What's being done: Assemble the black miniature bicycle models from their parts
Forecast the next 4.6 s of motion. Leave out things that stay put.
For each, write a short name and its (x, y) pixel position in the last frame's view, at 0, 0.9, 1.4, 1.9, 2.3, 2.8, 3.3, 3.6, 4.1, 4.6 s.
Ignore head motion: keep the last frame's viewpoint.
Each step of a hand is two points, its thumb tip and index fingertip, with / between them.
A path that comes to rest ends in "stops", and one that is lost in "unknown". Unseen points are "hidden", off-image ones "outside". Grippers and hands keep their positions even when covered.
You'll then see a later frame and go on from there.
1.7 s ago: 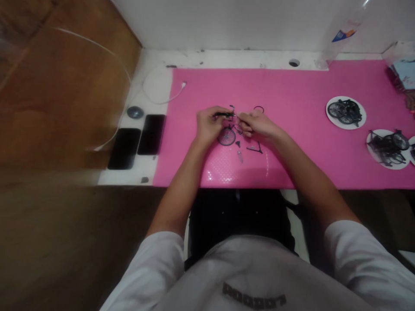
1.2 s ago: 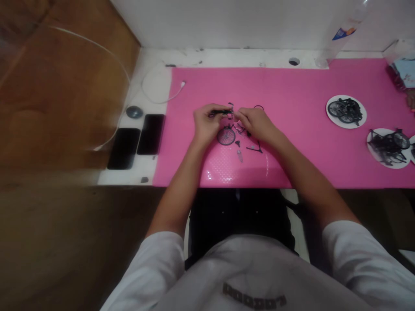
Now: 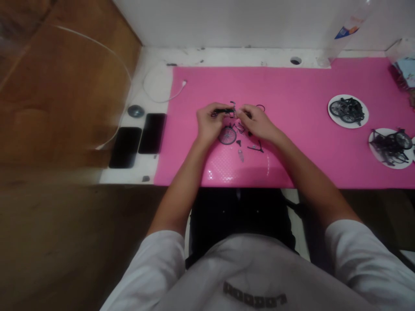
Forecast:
black miniature bicycle frame: (224, 111) (225, 110) (228, 111) (231, 100) (230, 106) (226, 106) (219, 102) (220, 103) (220, 102) (216, 99)
small black screwdriver: (245, 113) (241, 115) (247, 108) (254, 98) (251, 103) (252, 101) (272, 90) (271, 94) (269, 94) (267, 100)
left hand: (226, 113)/(231, 109) (226, 112)/(231, 108) (232, 111)/(234, 106) (231, 111)/(219, 88) (232, 109)/(228, 99) (238, 116)/(233, 111) (231, 107)/(227, 104) (232, 109)/(227, 104) (232, 108)/(227, 103) (229, 103)/(224, 101)
right hand: (234, 110)/(238, 120) (232, 105)/(240, 122) (231, 108)/(237, 112) (243, 98)/(243, 102) (240, 103)/(241, 106) (242, 98)/(244, 101) (259, 87)/(260, 92) (263, 89)/(260, 96) (261, 91)/(262, 98) (264, 102)/(264, 104)

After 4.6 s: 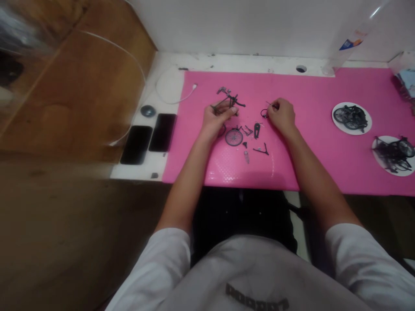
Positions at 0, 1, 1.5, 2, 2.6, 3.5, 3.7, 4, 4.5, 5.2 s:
black miniature bicycle frame: (226, 103) (206, 102) (207, 100) (208, 100) (225, 93) (223, 93) (221, 94) (223, 94) stops
left hand: (238, 107)/(232, 105) (218, 106)/(213, 102) (217, 103)/(212, 101) (218, 102)/(213, 99) (237, 96)/(231, 94) (235, 96)/(229, 96) (235, 96)/(229, 96) (236, 97)/(231, 96) (238, 100)/(233, 97) (237, 101)/(233, 97)
right hand: (270, 107)/(270, 109) (269, 102)/(270, 98) (269, 100)/(269, 96) (269, 100)/(270, 95) (269, 98)/(268, 96) (234, 139)/(234, 124) (236, 136)/(232, 122) (233, 144)/(231, 127) (236, 141)/(233, 125) (234, 144)/(234, 124)

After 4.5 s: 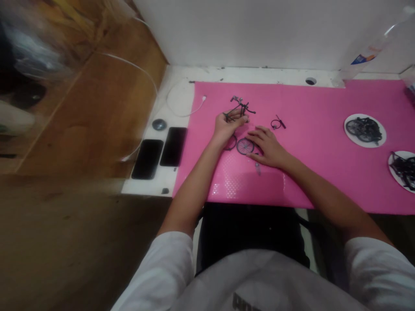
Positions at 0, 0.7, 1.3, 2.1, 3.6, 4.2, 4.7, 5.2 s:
black miniature bicycle frame: (237, 111) (236, 110) (237, 110) (238, 111) (242, 115) (245, 122) stops
black miniature spoked wheel: (245, 146) (245, 146) (245, 146) (248, 145) (269, 122) (267, 124) stops
left hand: (250, 117)/(244, 111) (249, 117)/(244, 112) (251, 117)/(243, 112) (252, 117)/(245, 113) (255, 123)/(249, 118) (258, 130)/(252, 123) (258, 131)/(249, 126) (260, 133)/(248, 127)
right hand: (246, 155)/(243, 138) (245, 158)/(244, 138) (247, 158)/(247, 142) (245, 156)/(247, 137) (273, 124)/(277, 108) (268, 128)/(270, 115) (268, 128)/(270, 118) (265, 130)/(269, 118)

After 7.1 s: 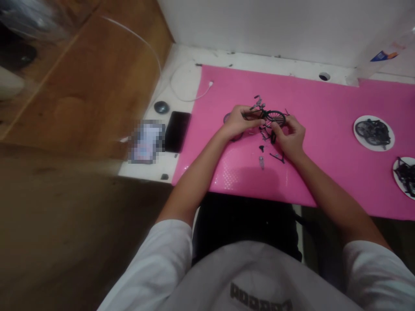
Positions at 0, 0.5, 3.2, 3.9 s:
left hand: (268, 125)/(259, 119) (270, 125)/(264, 121) (189, 129)/(182, 123) (246, 121)/(242, 112)

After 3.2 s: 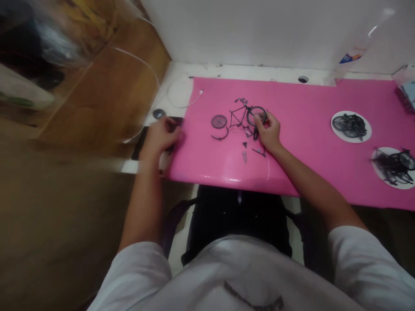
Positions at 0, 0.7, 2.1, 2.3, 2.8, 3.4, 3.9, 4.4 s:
black miniature bicycle frame: hidden (240, 113) (242, 113) (242, 113) (242, 113) (233, 104) (224, 99) (224, 99)
black miniature spoked wheel: hidden (258, 115) (262, 113) (261, 114) (261, 112) (251, 101) (242, 93) (241, 94)
left hand: (180, 130)/(175, 126) (228, 120)/(225, 113) (255, 116)/(251, 118) (255, 116)/(250, 117) (253, 115)/(249, 118) (245, 103)/(242, 108) (237, 94)/(231, 103) (237, 95)/(230, 104)

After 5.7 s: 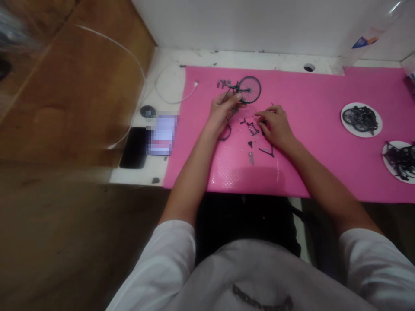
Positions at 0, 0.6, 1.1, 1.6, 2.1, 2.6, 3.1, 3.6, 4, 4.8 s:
black miniature bicycle frame: (229, 94) (231, 96) (232, 96) (233, 98) (235, 99) (238, 99) (238, 100) (238, 100) (239, 102) (243, 104)
black miniature spoked wheel: (250, 89) (251, 91) (252, 92) (254, 95) (255, 97) (257, 98) (257, 98) (257, 98) (258, 100) (263, 105)
left hand: (244, 91)/(236, 98) (245, 92)/(238, 100) (246, 93)/(239, 101) (247, 95)/(241, 102) (251, 96)/(243, 103) (252, 98)/(245, 104) (253, 98)/(245, 104) (252, 99)/(246, 103) (254, 100)/(247, 105) (260, 108)/(249, 113)
right hand: (259, 123)/(253, 116) (264, 116)/(257, 114) (272, 112)/(267, 105) (273, 110)/(276, 97) (265, 114)/(270, 93) (259, 117)/(270, 96) (252, 125)/(258, 115) (250, 129)/(253, 127) (254, 120)/(254, 118) (253, 122)/(262, 112)

